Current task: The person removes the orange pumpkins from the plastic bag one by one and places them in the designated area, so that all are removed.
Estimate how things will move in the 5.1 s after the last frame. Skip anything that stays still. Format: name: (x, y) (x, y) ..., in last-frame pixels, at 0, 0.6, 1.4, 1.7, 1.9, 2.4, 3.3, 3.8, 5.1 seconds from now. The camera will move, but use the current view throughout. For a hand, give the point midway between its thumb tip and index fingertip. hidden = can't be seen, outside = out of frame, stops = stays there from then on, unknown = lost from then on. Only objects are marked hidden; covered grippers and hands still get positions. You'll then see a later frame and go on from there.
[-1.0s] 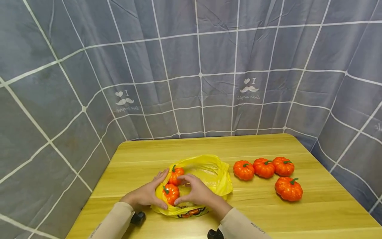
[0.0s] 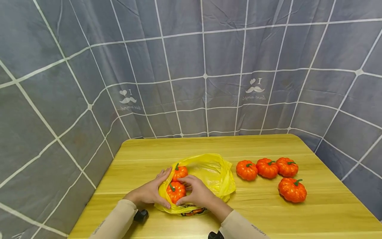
small orange pumpkin: (176, 192) (179, 189) (202, 177) (209, 176) (216, 175) (235, 180) (260, 186) (265, 187) hidden
right hand: (174, 192) (179, 187) (200, 177) (208, 175) (215, 175) (235, 180) (260, 187) (263, 189) (240, 174)

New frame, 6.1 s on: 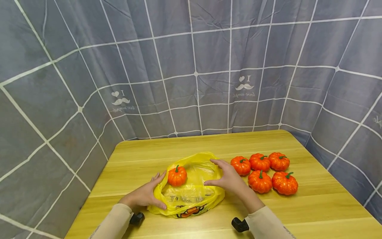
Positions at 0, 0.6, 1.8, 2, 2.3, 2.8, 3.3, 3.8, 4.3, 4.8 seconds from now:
small orange pumpkin: (177, 177) (177, 177) (177, 177) (177, 176) (176, 176) (178, 177) (183, 175) (195, 169) (218, 169) (235, 176)
right hand: (205, 172) (193, 175) (175, 177) (174, 178) (174, 177) (176, 178) (182, 175) (194, 170) (220, 172) (235, 180)

